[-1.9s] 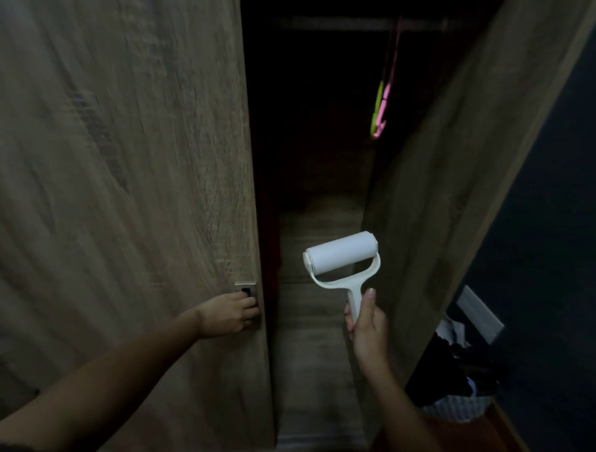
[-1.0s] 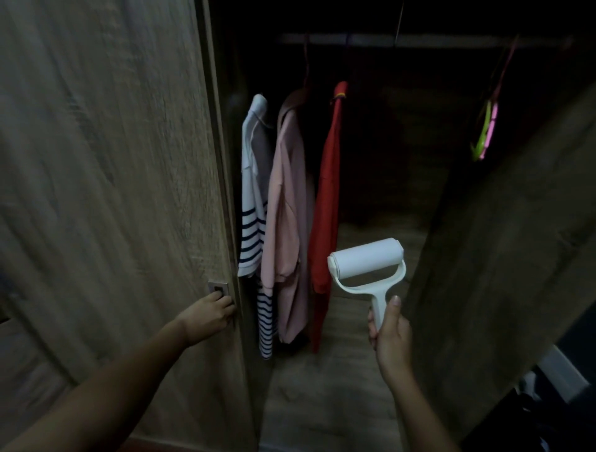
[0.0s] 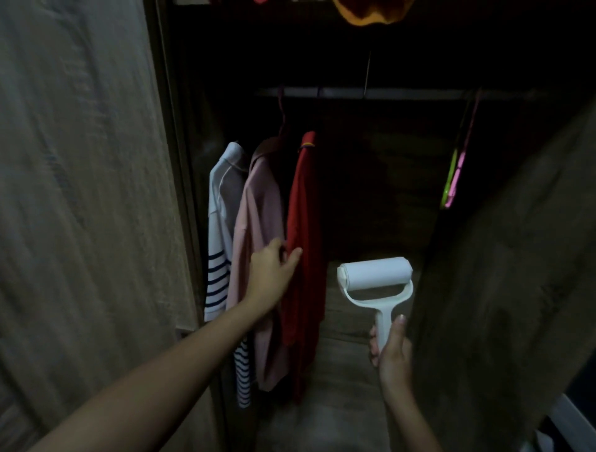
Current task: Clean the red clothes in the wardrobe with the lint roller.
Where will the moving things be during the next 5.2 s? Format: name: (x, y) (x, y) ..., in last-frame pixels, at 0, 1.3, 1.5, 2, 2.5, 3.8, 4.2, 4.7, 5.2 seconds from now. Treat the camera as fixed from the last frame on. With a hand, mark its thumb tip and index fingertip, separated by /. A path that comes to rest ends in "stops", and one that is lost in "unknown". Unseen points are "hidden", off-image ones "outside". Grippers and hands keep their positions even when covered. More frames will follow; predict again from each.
white lint roller: (377, 286) (261, 227) (262, 224) (268, 202) (271, 264) (255, 280) (246, 311) (265, 202) (270, 277)
plain red T-shirt: (304, 256) (250, 247) (248, 248) (246, 244) (249, 240) (253, 241) (257, 246) (252, 241) (248, 242)
left hand: (301, 247)/(287, 253) (179, 200)/(149, 216) (176, 201)/(150, 216) (174, 200)/(146, 217) (173, 201)/(146, 218) (175, 201)/(148, 219) (174, 201)/(147, 217) (175, 202)/(150, 218) (174, 201)/(152, 215)
right hand: (397, 315)/(367, 338) (278, 240)/(274, 255) (273, 262)/(268, 267) (280, 233)/(274, 233) (289, 249)/(286, 255) (267, 300)/(259, 306) (260, 317)/(253, 318) (277, 236)/(273, 234) (284, 294)/(281, 292)

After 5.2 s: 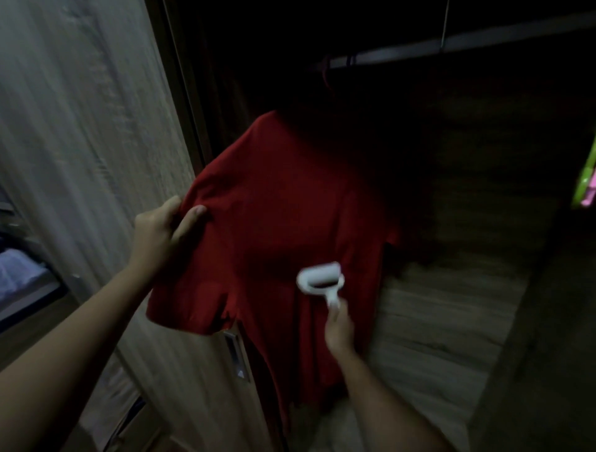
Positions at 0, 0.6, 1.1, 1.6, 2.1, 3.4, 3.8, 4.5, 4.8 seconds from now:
white lint roller: (321, 281) (326, 308) (313, 289) (301, 194) (297, 356) (447, 260) (507, 372) hidden hidden
plain red T-shirt: (284, 250) (283, 252) (285, 248) (285, 248) (301, 254) (381, 273) (389, 280) (341, 242) (341, 242)
left hand: (201, 207)/(185, 221) (200, 207)/(183, 225) (200, 206)/(184, 224) (200, 207)/(181, 225) (207, 213)/(187, 229) (371, 151)/(345, 150) (399, 263)/(381, 218) unknown
right hand: (335, 302)/(334, 298) (337, 320)/(343, 323) (320, 318)/(326, 321) (317, 228)/(309, 225) (315, 372)/(311, 373) (472, 298)/(459, 300) (550, 443)/outside unknown

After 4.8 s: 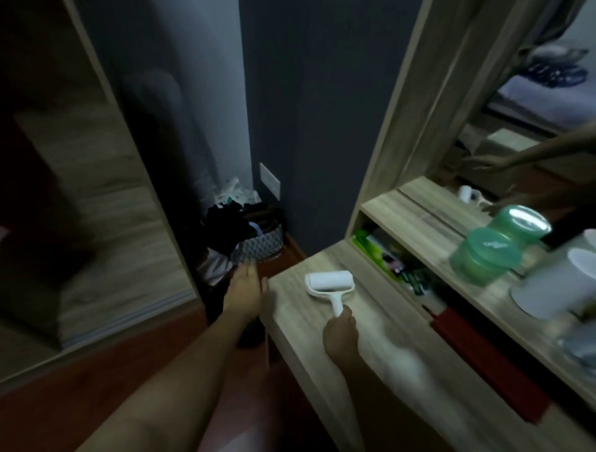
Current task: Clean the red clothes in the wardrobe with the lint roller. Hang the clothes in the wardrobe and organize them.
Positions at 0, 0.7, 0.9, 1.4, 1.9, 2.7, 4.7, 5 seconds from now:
white lint roller: (331, 287) (351, 286) (351, 285) hidden hidden hidden hidden hidden
left hand: (264, 275)/(249, 256) (318, 312)/(300, 290) (318, 311)/(300, 289) (220, 163)/(201, 134) outside unknown
right hand: (335, 320)/(343, 309) (351, 314)/(363, 304) (346, 315)/(364, 305) (257, 151)/(268, 139) outside outside unknown

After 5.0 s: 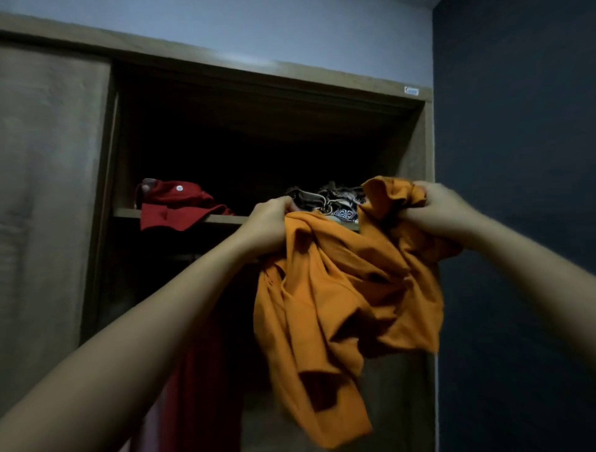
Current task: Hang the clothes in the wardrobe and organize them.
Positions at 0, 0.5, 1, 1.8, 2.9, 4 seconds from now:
orange T-shirt: (340, 294) (255, 388) (242, 411) (284, 389) outside outside
left hand: (302, 220)/(301, 218) (238, 284)/(234, 283) (218, 312)/(219, 285) (166, 313)/(174, 296) (206, 307)/(217, 294) (201, 311)/(200, 317)
right hand: (392, 213)/(390, 204) (275, 329)/(287, 288) (250, 326)/(262, 305) (284, 316)/(286, 329) (198, 398)/(202, 394) outside

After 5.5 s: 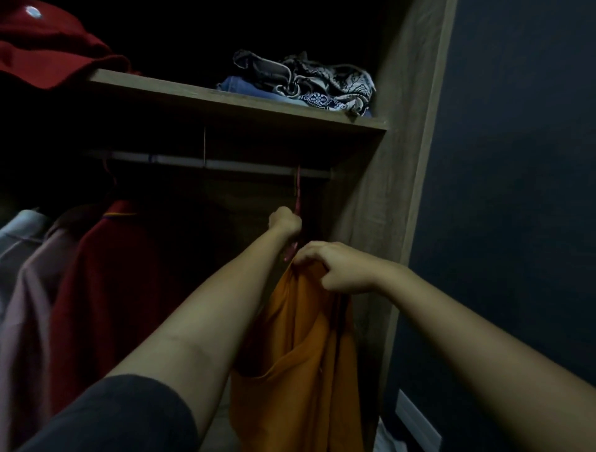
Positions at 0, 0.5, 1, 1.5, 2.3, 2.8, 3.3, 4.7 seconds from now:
orange T-shirt: (298, 359) (285, 378) (237, 416) (157, 438) (229, 446) outside outside (197, 259)
green plastic hanger: (287, 238) (241, 244) (60, 323) (26, 367) (130, 276) (131, 364) (73, 325) hidden
left hand: (296, 215)/(290, 220) (232, 213)/(225, 219) (16, 317)/(21, 326) outside/(28, 335) outside/(93, 414) (48, 371)/(35, 326) outside (178, 158)/(166, 135)
right hand: (324, 279)/(289, 260) (304, 290)/(271, 261) (253, 307)/(239, 278) (133, 310)/(111, 276) (196, 225)/(226, 225) (222, 306)/(230, 299) (189, 293)/(200, 267) (205, 149)/(206, 152)

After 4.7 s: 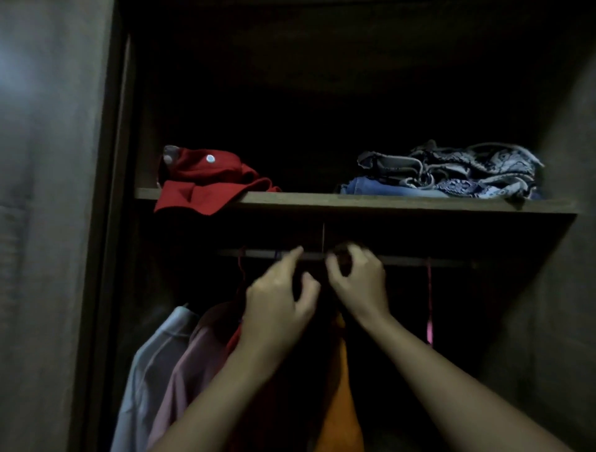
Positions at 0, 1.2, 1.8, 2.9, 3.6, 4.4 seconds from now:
red polo shirt with white trim: (207, 179) (252, 205) outside hidden hidden outside
left hand: (311, 270)/(298, 244) (226, 156)/(209, 113) (268, 45)/(271, 4) unknown
right hand: (332, 252)/(332, 254) (268, 87)/(254, 91) (335, 86)/(304, 99) unknown

